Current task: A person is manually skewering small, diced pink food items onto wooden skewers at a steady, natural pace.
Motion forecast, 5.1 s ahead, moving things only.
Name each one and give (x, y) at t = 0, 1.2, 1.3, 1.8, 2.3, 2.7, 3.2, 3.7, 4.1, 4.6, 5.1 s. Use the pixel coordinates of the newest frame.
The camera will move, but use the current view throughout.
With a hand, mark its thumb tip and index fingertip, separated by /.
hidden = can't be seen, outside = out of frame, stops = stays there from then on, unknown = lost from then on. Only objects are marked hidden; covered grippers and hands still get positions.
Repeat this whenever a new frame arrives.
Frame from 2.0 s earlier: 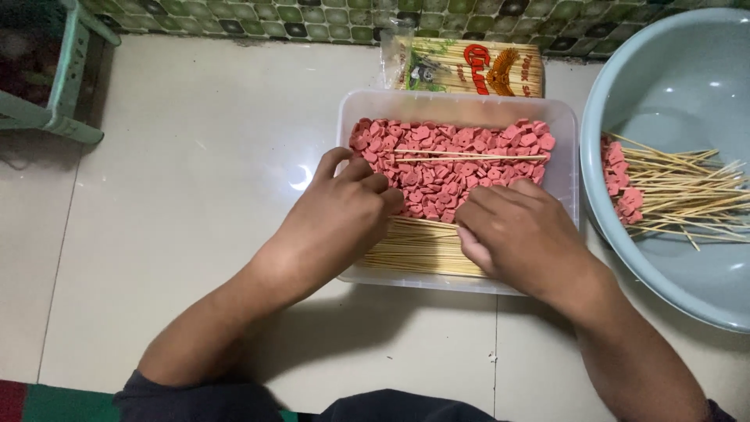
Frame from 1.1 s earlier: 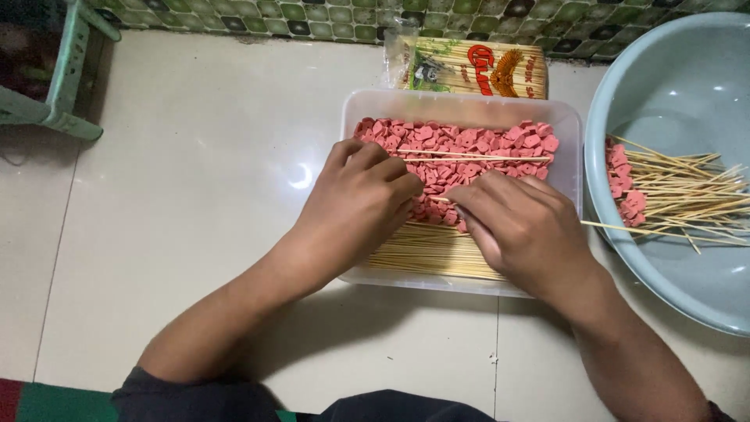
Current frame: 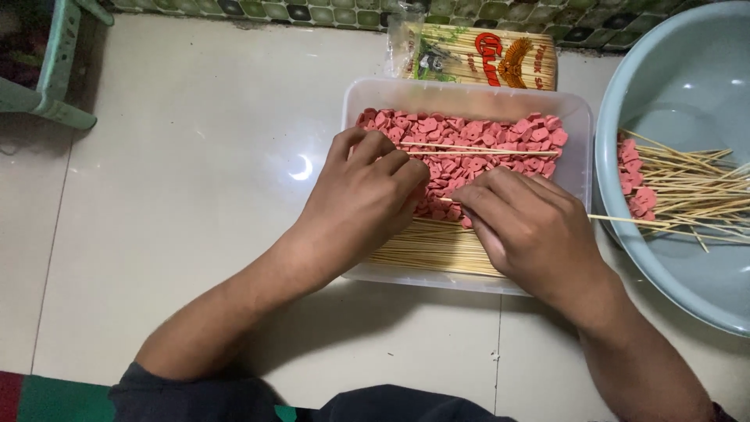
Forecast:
thin bamboo skewer: (541, 212) (545, 211) (544, 210) (549, 206) (539, 212) (526, 202) (499, 177) (486, 163) (491, 151) stops
left hand: (415, 190)/(409, 181) (421, 201)/(418, 189) (421, 202)/(420, 187) (414, 195)/(419, 176) (416, 198)/(414, 187) (406, 186)/(400, 181) (388, 166)/(380, 160) (387, 161)/(380, 147) (380, 153)/(377, 139) (382, 150)/(377, 136) (412, 208)/(408, 190)
right hand: (477, 207)/(461, 191) (480, 211)/(459, 193) (477, 210)/(459, 192) (484, 202)/(464, 187) (474, 210)/(456, 193) (477, 203)/(457, 184) (488, 181)/(474, 166) (490, 184)/(472, 160) (475, 192)/(469, 153) (471, 197)/(468, 150) (473, 212)/(461, 181)

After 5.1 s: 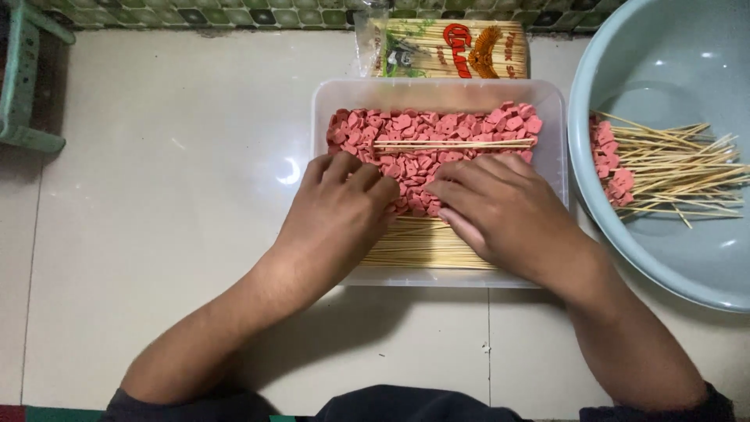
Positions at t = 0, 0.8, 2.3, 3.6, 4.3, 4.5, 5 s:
left hand: (386, 211)/(381, 193) (368, 229)/(380, 217) (372, 200)/(367, 189) (352, 205)/(364, 194) (356, 209)/(362, 198) (372, 209)/(372, 202) (380, 182)/(376, 164)
right hand: (447, 210)/(432, 181) (433, 237)/(437, 232) (444, 202)/(431, 194) (444, 215)/(424, 198) (442, 213)/(426, 199) (446, 214)/(431, 202) (457, 207)/(438, 181)

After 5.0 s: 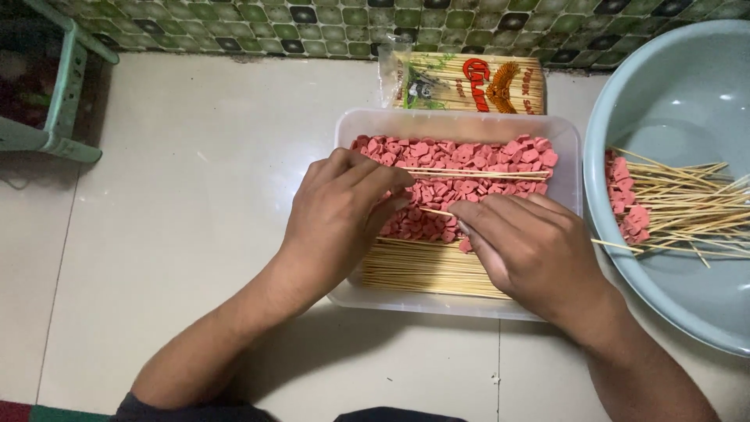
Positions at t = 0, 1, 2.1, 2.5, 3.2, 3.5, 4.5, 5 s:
thin bamboo skewer: (530, 230) (528, 233) (527, 230) (504, 221) (472, 195) (471, 191) (469, 180) (469, 180)
left hand: (405, 203)/(403, 186) (415, 222)/(414, 197) (413, 222)/(408, 216) (404, 215)/(398, 205) (376, 191)/(377, 184) (376, 192)/(375, 184) (398, 241)/(396, 233) (397, 234)/(404, 233)
right hand: (476, 230)/(459, 205) (472, 229)/(453, 204) (472, 231)/(454, 210) (472, 224)/(456, 203) (480, 205)/(470, 204) (473, 211)/(463, 199) (464, 244)/(450, 221) (449, 251)/(450, 241)

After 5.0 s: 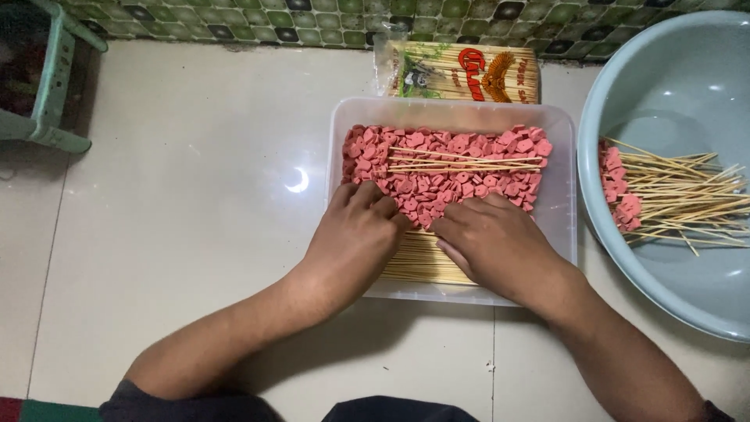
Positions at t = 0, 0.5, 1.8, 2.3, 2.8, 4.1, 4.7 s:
thin bamboo skewer: hidden hidden hidden (489, 230) (492, 226) (505, 235) (509, 234)
left hand: (389, 227)/(396, 226) (378, 231)/(390, 226) (369, 234)/(390, 221) (394, 218)/(385, 211) (378, 216)/(370, 212) (380, 216)/(378, 200) (390, 210)/(382, 202)
right hand: (442, 243)/(443, 233) (440, 247)/(450, 244) (439, 248)/(446, 237) (452, 228)/(436, 212) (456, 227)/(443, 212) stops

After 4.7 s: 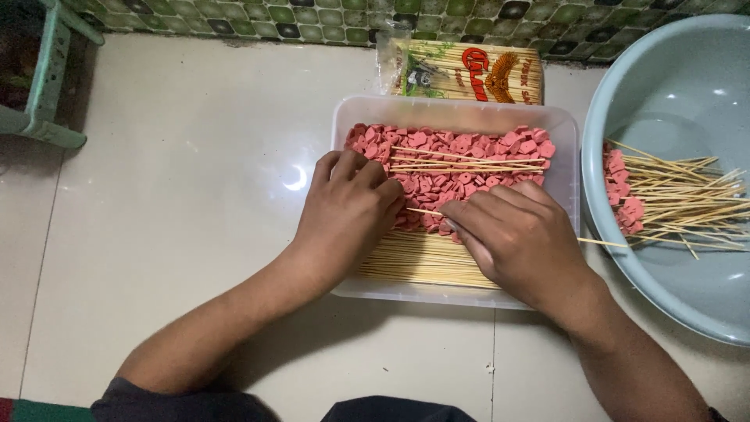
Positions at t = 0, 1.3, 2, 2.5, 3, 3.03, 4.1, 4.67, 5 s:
thin bamboo skewer: (516, 229) (522, 224) (523, 226) (494, 205) (470, 171) (470, 170) stops
left hand: (396, 204)/(388, 195) (400, 205)/(398, 197) (400, 211)/(400, 200) (381, 208)/(378, 198) (376, 175)/(374, 160) (375, 174)/(373, 160) (360, 178)/(366, 144) (395, 216)/(394, 192) (397, 238)/(400, 222)
right hand: (462, 226)/(449, 205) (467, 212)/(454, 200) (468, 224)/(451, 206) (474, 210)/(458, 197) (484, 189)/(469, 166) (482, 190)/(469, 166) (464, 213)/(458, 174) (484, 227)/(467, 198) (466, 242)/(459, 226)

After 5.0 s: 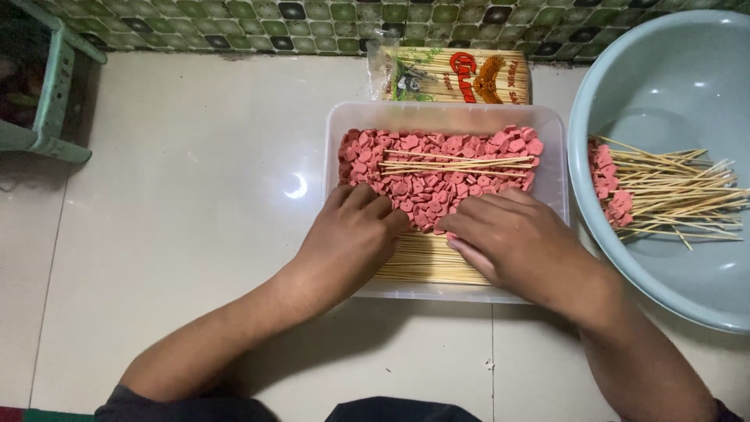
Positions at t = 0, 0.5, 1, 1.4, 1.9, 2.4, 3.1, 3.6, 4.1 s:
thin bamboo skewer: hidden hidden hidden hidden hidden hidden (471, 238) (477, 223) (497, 224)
left hand: (389, 240)/(392, 223) (383, 246)/(390, 231) (376, 237)/(387, 229) (376, 239)/(386, 230) (376, 240)/(387, 232) (374, 240)/(387, 233) (379, 228)/(380, 216) (376, 217)/(369, 204) (373, 214)/(374, 205)
right hand: (456, 241)/(450, 225) (435, 253)/(440, 245) (439, 259)/(438, 247) (440, 259)/(439, 250) (440, 252)/(442, 250) (438, 256)/(441, 251) (426, 234)/(440, 232) (428, 220)/(431, 214) (436, 217)/(427, 212)

